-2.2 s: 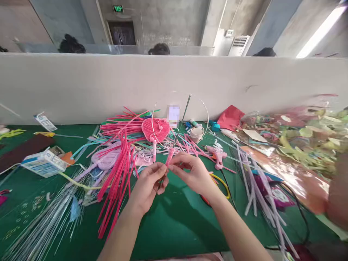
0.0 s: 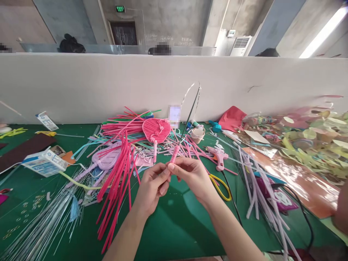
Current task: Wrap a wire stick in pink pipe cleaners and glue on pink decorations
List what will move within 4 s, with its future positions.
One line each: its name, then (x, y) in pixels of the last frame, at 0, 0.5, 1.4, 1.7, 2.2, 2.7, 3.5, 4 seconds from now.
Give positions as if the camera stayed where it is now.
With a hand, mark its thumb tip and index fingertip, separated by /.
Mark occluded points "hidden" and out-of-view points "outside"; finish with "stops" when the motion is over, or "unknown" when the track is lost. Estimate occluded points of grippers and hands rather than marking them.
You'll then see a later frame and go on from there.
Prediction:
right hand: (167, 166)/(168, 168) (167, 161)/(167, 164) (168, 159)/(171, 164) (168, 160)/(169, 165) (172, 156)/(174, 164) (170, 160)/(170, 165) (170, 162)/(172, 169) (169, 162)/(169, 165)

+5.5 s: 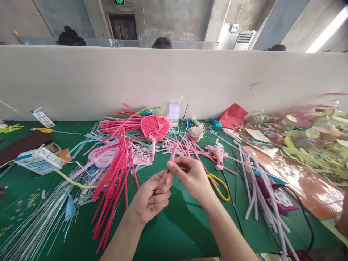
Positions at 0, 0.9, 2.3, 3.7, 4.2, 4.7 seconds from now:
wire stick with hoop and pink pipe cleaner wrapping: (176, 144) (173, 143) (178, 141) (176, 138) (180, 136) (175, 139)
left hand: (171, 173)/(168, 183) (168, 174)/(170, 179) (169, 175)/(164, 188) (169, 176)/(165, 190) (167, 177)/(164, 193) (166, 172)/(165, 183)

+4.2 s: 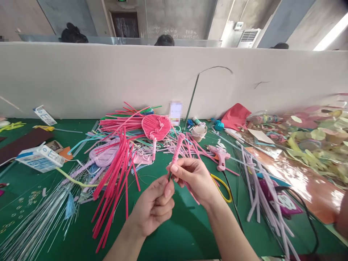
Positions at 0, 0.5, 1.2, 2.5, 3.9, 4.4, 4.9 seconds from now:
wire stick with hoop and pink pipe cleaner wrapping: (182, 136) (177, 139) (172, 135) (186, 140) (176, 139) stops
left hand: (168, 178)/(164, 194) (167, 172)/(166, 184) (162, 172)/(165, 179) (166, 182)/(170, 187) (166, 169)/(164, 180) (170, 173)/(169, 181) (167, 173)/(167, 180)
right hand: (169, 166)/(169, 172) (164, 164)/(167, 168) (162, 166)/(163, 165) (169, 165)/(171, 171) (165, 160)/(168, 167) (167, 164)/(168, 168) (166, 160)/(168, 163)

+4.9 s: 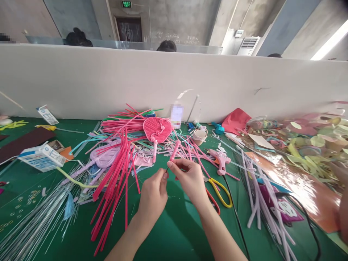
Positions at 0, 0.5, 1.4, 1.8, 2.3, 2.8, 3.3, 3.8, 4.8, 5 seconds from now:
wire stick with hoop and pink pipe cleaner wrapping: (178, 142) (181, 144) (181, 141) (179, 141) (160, 142) (167, 143) (163, 146) (163, 143) (170, 142) (168, 142)
left hand: (168, 175)/(168, 183) (171, 178)/(167, 190) (167, 176)/(163, 190) (163, 163)/(160, 157) (166, 148)/(165, 154) (171, 153)/(167, 155) (166, 155)/(163, 161) (166, 150)/(165, 159) (176, 160)/(171, 158) (173, 159)/(168, 159)
right hand: (168, 162)/(169, 166) (168, 162)/(171, 168) (169, 166)/(169, 169) (174, 162)/(175, 168) (163, 169)/(162, 175) (168, 166)/(167, 172) (164, 173)/(161, 176) (165, 172)/(163, 181) (167, 168)/(167, 175) (169, 168)/(167, 173)

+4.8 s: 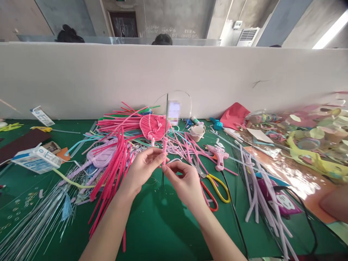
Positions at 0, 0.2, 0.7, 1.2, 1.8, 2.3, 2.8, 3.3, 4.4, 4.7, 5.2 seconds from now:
wire stick with hoop and pink pipe cleaner wrapping: (165, 140) (163, 140) (165, 139) (157, 139) (163, 139) (159, 140) (166, 139) (161, 139) (161, 137) (161, 137) (163, 138)
left hand: (171, 157)/(167, 156) (168, 157)/(164, 157) (167, 157)/(167, 158) (162, 153)/(162, 161) (167, 156)/(165, 159) (167, 158)/(164, 157) (163, 156)/(166, 162) (163, 160)/(163, 164) (162, 156)/(164, 167) (168, 159)/(162, 163) (167, 157)/(168, 165)
right hand: (162, 167)/(163, 173) (165, 166)/(163, 172) (158, 169)/(161, 178) (159, 173)/(159, 178) (159, 170)/(160, 176) (166, 167)/(165, 172) (157, 175)/(159, 179) (158, 175)/(158, 179) (160, 177)/(159, 186) (163, 170)/(161, 175) (161, 176)/(163, 185)

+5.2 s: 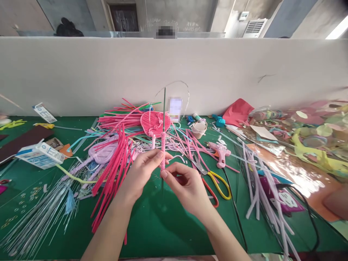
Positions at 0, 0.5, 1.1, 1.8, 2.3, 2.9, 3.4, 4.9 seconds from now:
wire stick with hoop and pink pipe cleaner wrapping: (164, 134) (162, 133) (174, 140) (168, 127) (158, 130) (160, 133) stops
left hand: (168, 153)/(169, 161) (163, 152)/(163, 167) (170, 154)/(168, 162) (169, 146)/(172, 153) (170, 151)/(169, 159) (170, 154)/(167, 159) (173, 154)/(169, 155) (168, 159)/(165, 167)
right hand: (161, 172)/(163, 181) (162, 175)/(160, 184) (167, 169)/(164, 175) (168, 161)/(167, 167) (165, 168)/(167, 173) (166, 165)/(165, 170) (170, 164)/(169, 171) (167, 169)/(166, 174)

